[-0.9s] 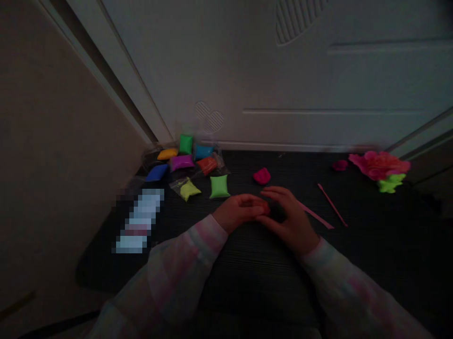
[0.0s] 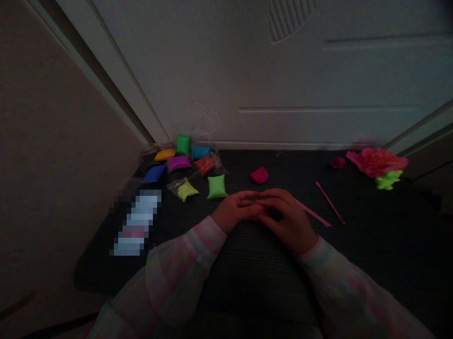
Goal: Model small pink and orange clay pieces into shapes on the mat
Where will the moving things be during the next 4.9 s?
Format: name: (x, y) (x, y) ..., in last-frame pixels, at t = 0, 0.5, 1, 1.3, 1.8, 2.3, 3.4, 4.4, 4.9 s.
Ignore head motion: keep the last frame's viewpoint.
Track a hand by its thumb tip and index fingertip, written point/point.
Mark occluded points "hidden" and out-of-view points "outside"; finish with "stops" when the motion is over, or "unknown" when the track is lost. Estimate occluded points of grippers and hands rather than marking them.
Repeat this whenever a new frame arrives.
light green clay packet: (217, 186) (217, 186) (217, 186) (217, 186) (217, 186) (217, 186) (224, 187) (234, 184) (225, 184)
left hand: (263, 211)/(261, 196) (254, 194)/(255, 190) (255, 206)/(259, 196) (254, 206)/(259, 199) (257, 212)/(261, 201) (257, 205)/(257, 194) (227, 194)/(228, 177) (238, 186)/(227, 178) (230, 180)/(226, 172)
right hand: (258, 214)/(256, 205) (256, 212)/(255, 201) (264, 214)/(259, 193) (266, 208)/(260, 200) (265, 207)/(260, 206) (264, 204)/(262, 200) (260, 211)/(260, 200) (257, 210)/(259, 189) (262, 206)/(261, 188)

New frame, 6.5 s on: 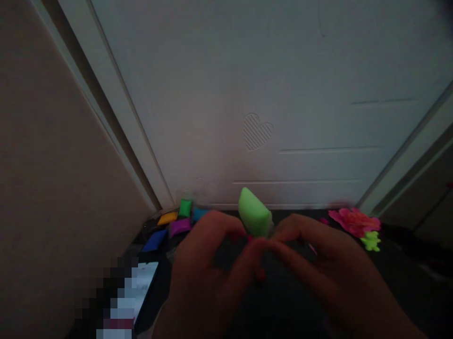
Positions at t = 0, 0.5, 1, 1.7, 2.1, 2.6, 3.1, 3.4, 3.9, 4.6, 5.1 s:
light green clay packet: (255, 214) (257, 223) (258, 225) (264, 229) (260, 233) (259, 221) (259, 223) (261, 229) (268, 238) (268, 235) (267, 230)
left hand: (254, 241)/(247, 234) (253, 251)/(258, 263) (264, 255)/(255, 275) (264, 258)/(256, 288) (253, 249)/(246, 271) (257, 243)/(264, 221) (256, 237)/(264, 224) (261, 238)/(267, 229) (277, 254)/(272, 215) (272, 245)/(273, 218) (264, 247)/(272, 221)
right hand: (269, 248)/(270, 257) (269, 259)/(267, 267) (271, 258)/(278, 276) (283, 258)/(301, 287) (276, 245)/(290, 268) (270, 247)/(278, 256) (273, 241)/(279, 251) (273, 239)/(280, 250) (287, 236)/(300, 243) (277, 237)/(267, 226) (266, 237)/(254, 222)

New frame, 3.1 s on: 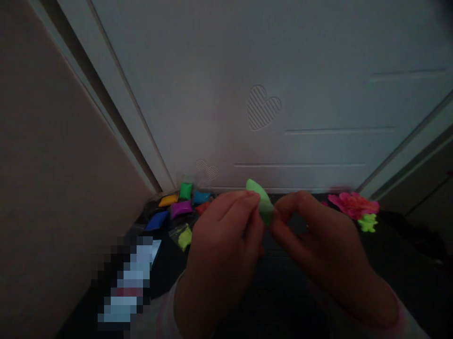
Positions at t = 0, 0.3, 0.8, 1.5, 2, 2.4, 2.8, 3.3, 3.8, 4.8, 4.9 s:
light green clay packet: (260, 201) (263, 206) (269, 214) (269, 212) (268, 207) (269, 210) (259, 205) (257, 216) (256, 222) (250, 227) (251, 224)
light green clay piece: hidden hidden hidden hidden hidden hidden (288, 197) (287, 214) (281, 221) (309, 223) (296, 211)
left hand: (257, 213)/(265, 201) (263, 214)/(268, 206) (277, 230)/(274, 192) (273, 221)/(275, 196) (264, 223)/(274, 199) (265, 222)/(277, 198) (260, 216)/(262, 191) (262, 228)/(267, 200) (257, 231)/(267, 204) (259, 239)/(265, 214) (257, 235)/(263, 211)
right hand: (274, 218)/(279, 226) (274, 216)/(281, 226) (288, 212)/(302, 218) (279, 213)/(268, 204) (267, 213)/(255, 200) (266, 212)/(254, 199) (299, 194)/(298, 198) (281, 225)/(269, 207) (271, 233)/(260, 226) (309, 225)/(305, 231) (302, 213)/(303, 222)

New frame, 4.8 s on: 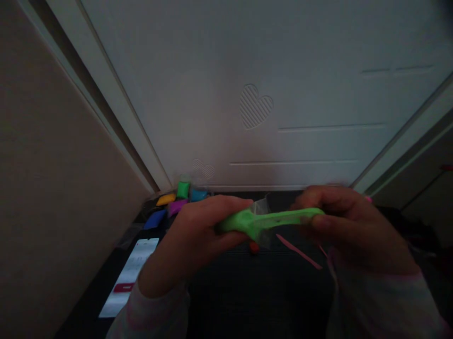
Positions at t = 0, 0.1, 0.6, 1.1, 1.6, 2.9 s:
light green clay piece: (296, 217) (285, 205) (273, 215) (275, 220) (280, 209) (270, 219)
right hand: (295, 219)/(293, 224) (290, 208)/(291, 216) (261, 224)/(250, 219) (256, 230)/(253, 239) (267, 212)/(257, 210) (251, 223)/(244, 221)

